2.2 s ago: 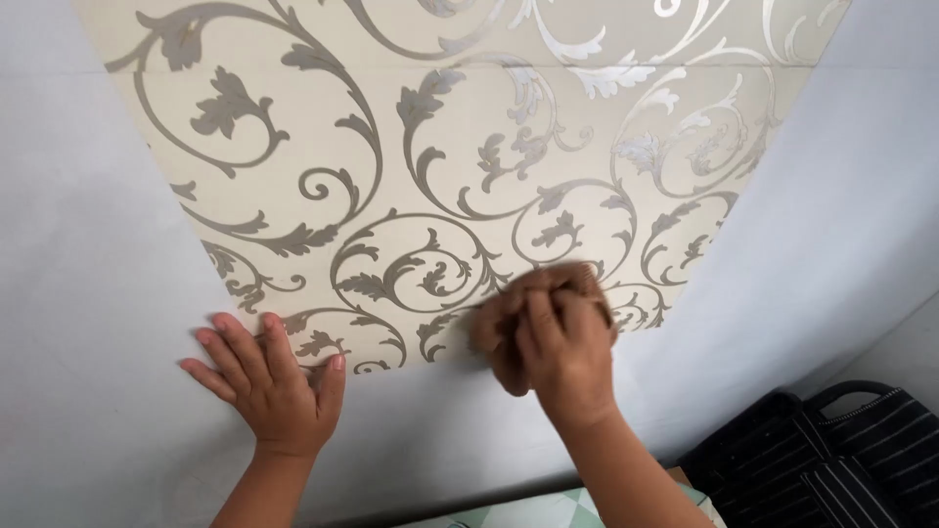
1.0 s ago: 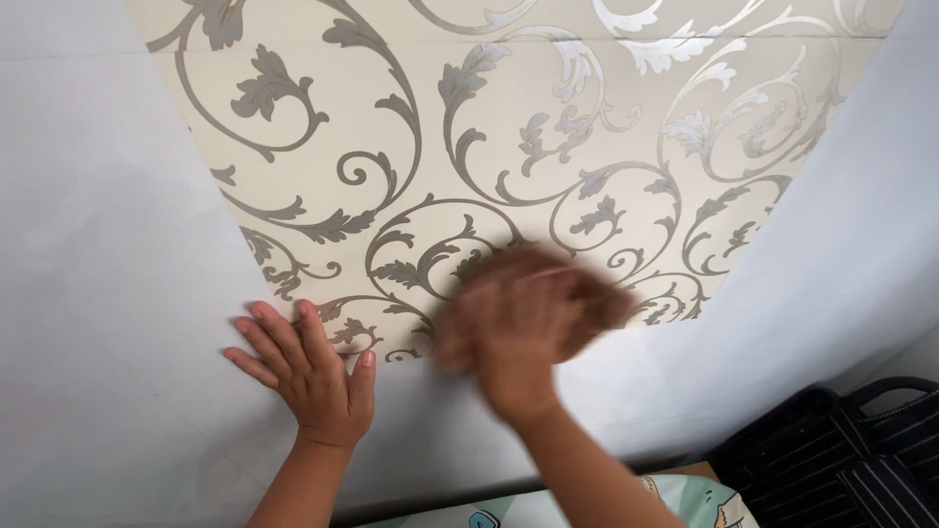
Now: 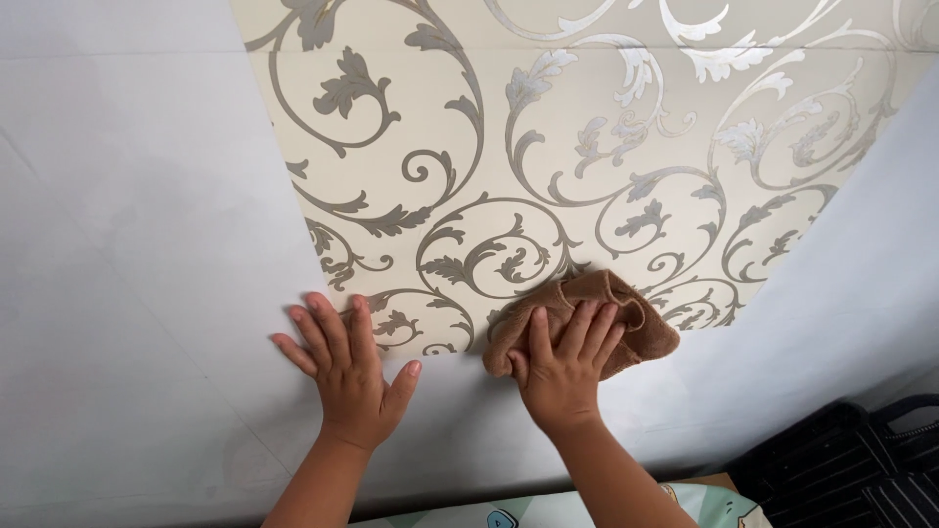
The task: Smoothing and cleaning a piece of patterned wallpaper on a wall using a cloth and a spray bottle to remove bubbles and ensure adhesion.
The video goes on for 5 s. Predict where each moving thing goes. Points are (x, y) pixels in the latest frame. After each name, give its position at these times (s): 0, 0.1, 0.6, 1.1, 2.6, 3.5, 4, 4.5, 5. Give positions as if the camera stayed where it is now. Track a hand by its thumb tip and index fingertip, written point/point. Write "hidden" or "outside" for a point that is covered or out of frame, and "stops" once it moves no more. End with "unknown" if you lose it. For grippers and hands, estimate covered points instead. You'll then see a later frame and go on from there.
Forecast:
brown cloth: (581, 323) (582, 305) (578, 261) (531, 270) (445, 251) (477, 249) (613, 90) (460, 338) (405, 294)
left hand: (415, 363)/(352, 297) (416, 362)/(351, 297) (420, 357)/(353, 297) (502, 401)/(497, 370) (357, 345)/(292, 267) (367, 339)/(296, 268) (368, 336)/(298, 265) (372, 350)/(296, 268) (360, 366)/(255, 293)
right hand: (509, 351)/(539, 307) (510, 342)/(537, 287) (509, 300)/(531, 244) (486, 301)/(501, 240) (375, 301)/(384, 232) (452, 250)/(446, 224) (538, 110)/(592, 13) (435, 375)/(406, 342) (385, 341)/(336, 294)

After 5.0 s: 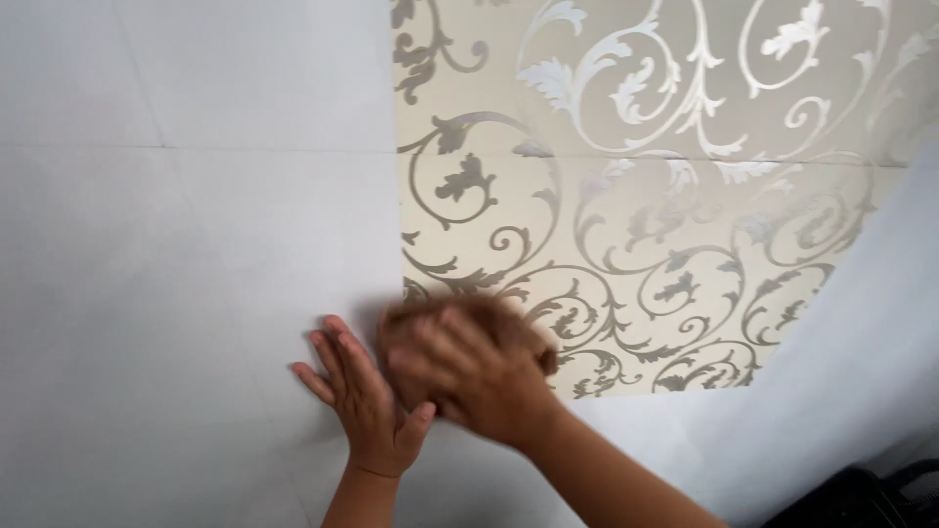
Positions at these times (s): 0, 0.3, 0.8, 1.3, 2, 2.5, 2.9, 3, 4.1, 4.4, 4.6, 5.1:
brown cloth: (462, 345) (661, 352) (654, 345) (764, 244) (749, 233) (824, 255) (631, 259) (543, 313) (643, 387) (545, 391) (622, 371) (702, 399)
left hand: (431, 408)/(343, 339) (437, 401)/(368, 323) (475, 392)/(404, 336) (474, 388)/(403, 337) (473, 388)/(407, 340) (471, 389)/(406, 342) (471, 391)/(402, 342) (465, 393)/(400, 349) (461, 404)/(404, 343) (453, 411)/(400, 345) (428, 423)/(404, 356) (421, 430)/(411, 411)
right hand: (440, 389)/(404, 343) (614, 393)/(620, 359) (599, 379)/(607, 329) (682, 285)/(753, 210) (670, 281)/(724, 199) (749, 280)/(822, 213) (548, 327)/(563, 238) (503, 361)/(492, 294) (563, 412)/(624, 366) (530, 437)/(502, 396) (588, 408)/(576, 372) (689, 387)/(731, 367)

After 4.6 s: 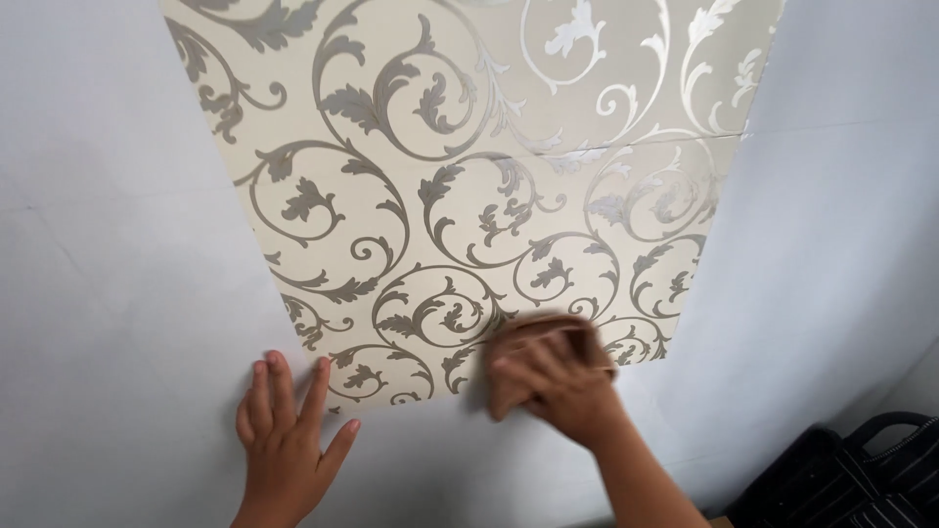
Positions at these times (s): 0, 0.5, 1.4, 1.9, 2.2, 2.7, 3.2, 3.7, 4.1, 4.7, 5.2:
brown cloth: (546, 356) (611, 375) (587, 373) (584, 386) (620, 346) (519, 389) (457, 349) (293, 361) (389, 151) (320, 276) (359, 392)
left hand: (352, 424)/(322, 363) (344, 431)/(337, 414) (383, 395)/(295, 362) (389, 394)/(302, 357) (390, 403)/(307, 360) (426, 424)/(366, 378) (524, 432)/(498, 369) (386, 363)/(339, 324) (495, 223)/(485, 142) (404, 278)/(377, 267) (387, 425)/(422, 391)
right hand: (519, 395)/(500, 362) (596, 364)/(638, 342) (574, 362)/(613, 349) (560, 389)/(612, 354) (617, 319)/(675, 321) (525, 377)/(541, 342) (517, 367)/(498, 338) (542, 374)/(566, 302) (533, 374)/(565, 305) stops

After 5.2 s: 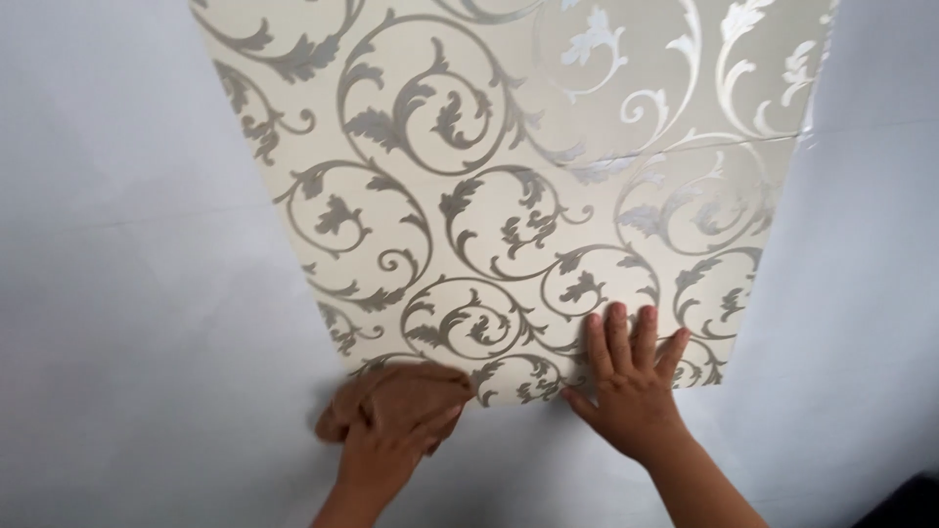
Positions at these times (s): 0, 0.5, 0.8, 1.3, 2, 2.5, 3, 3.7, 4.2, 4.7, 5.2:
brown cloth: (393, 403) (316, 296) (333, 352) (332, 346) (409, 446) (584, 469) (647, 507) (613, 487) (523, 485) outside outside
left hand: (419, 438)/(454, 406) (392, 312)/(397, 281) (396, 336)/(404, 327) (380, 335)/(403, 326) (414, 431)/(416, 408) (560, 446)/(560, 426) (624, 479)/(622, 450) (590, 459)/(587, 440) (498, 443)/(508, 439) (336, 500)/(352, 509) (325, 489)/(342, 493)
right hand: (562, 398)/(594, 323) (565, 396)/(596, 321) (569, 397)/(598, 321) (568, 399)/(597, 321) (619, 399)/(616, 347) outside unknown

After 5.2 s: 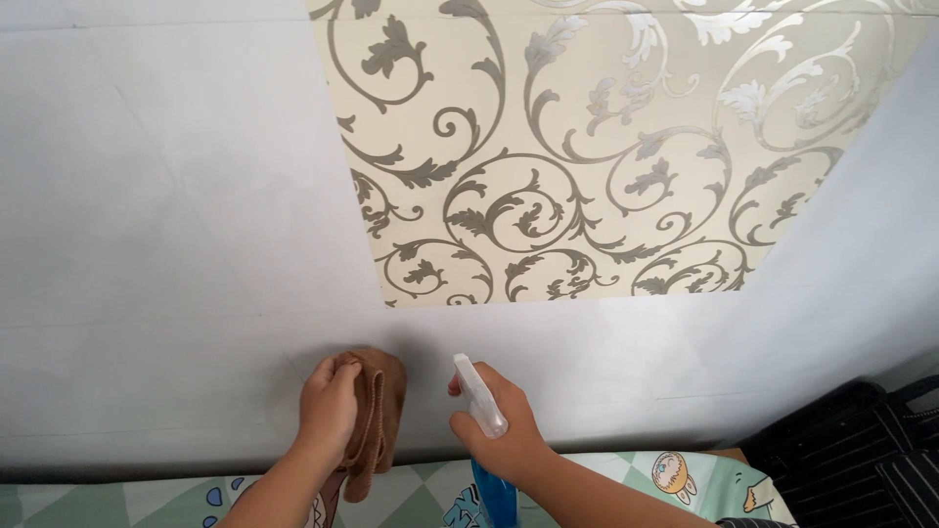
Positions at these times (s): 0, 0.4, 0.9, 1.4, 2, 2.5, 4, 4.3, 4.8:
brown cloth: (370, 415) (372, 411) (396, 405) (404, 403) (399, 406) (378, 411) (485, 413) (575, 437) (822, 513)
blue spray bottle with white nozzle: (489, 455) (540, 452) (703, 448) (730, 464) (593, 439) (497, 442) outside outside outside
left hand: (351, 366)/(366, 371) (352, 363)/(367, 365) (378, 355)/(390, 360) (384, 353)/(395, 359) (375, 356)/(386, 364) (356, 362)/(366, 374) (482, 360)/(487, 375) (578, 390)/(580, 400) (808, 454)/(813, 459)
right hand: (455, 419)/(450, 392) (521, 416)/(513, 393) (684, 398)/(673, 363) (705, 404)/(701, 383) (561, 383)/(561, 367) (470, 406)/(465, 367) (930, 440)/outside outside outside

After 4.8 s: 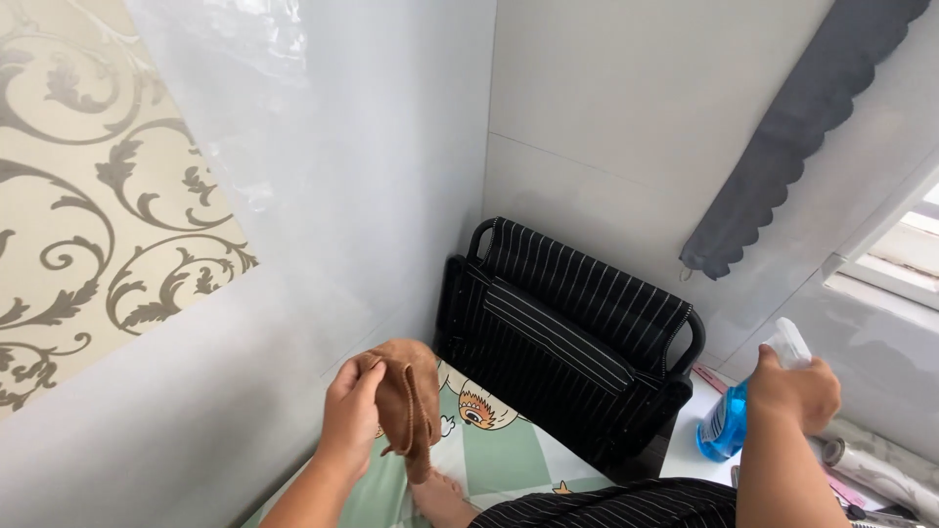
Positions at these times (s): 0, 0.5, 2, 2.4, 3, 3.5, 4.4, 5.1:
brown cloth: (406, 399) (380, 390) (29, 486) (175, 356) (163, 344) (171, 356) (52, 468) (3, 424)
left hand: (377, 365)/(386, 364) (351, 353)/(362, 352) outside outside outside outside outside outside
right hand: (766, 347)/(789, 370) (767, 315)/(863, 323) outside (128, 397)/(189, 344) (114, 389)/(139, 353) (94, 414)/(217, 333) (65, 471)/(52, 449) (27, 453)/(5, 400)

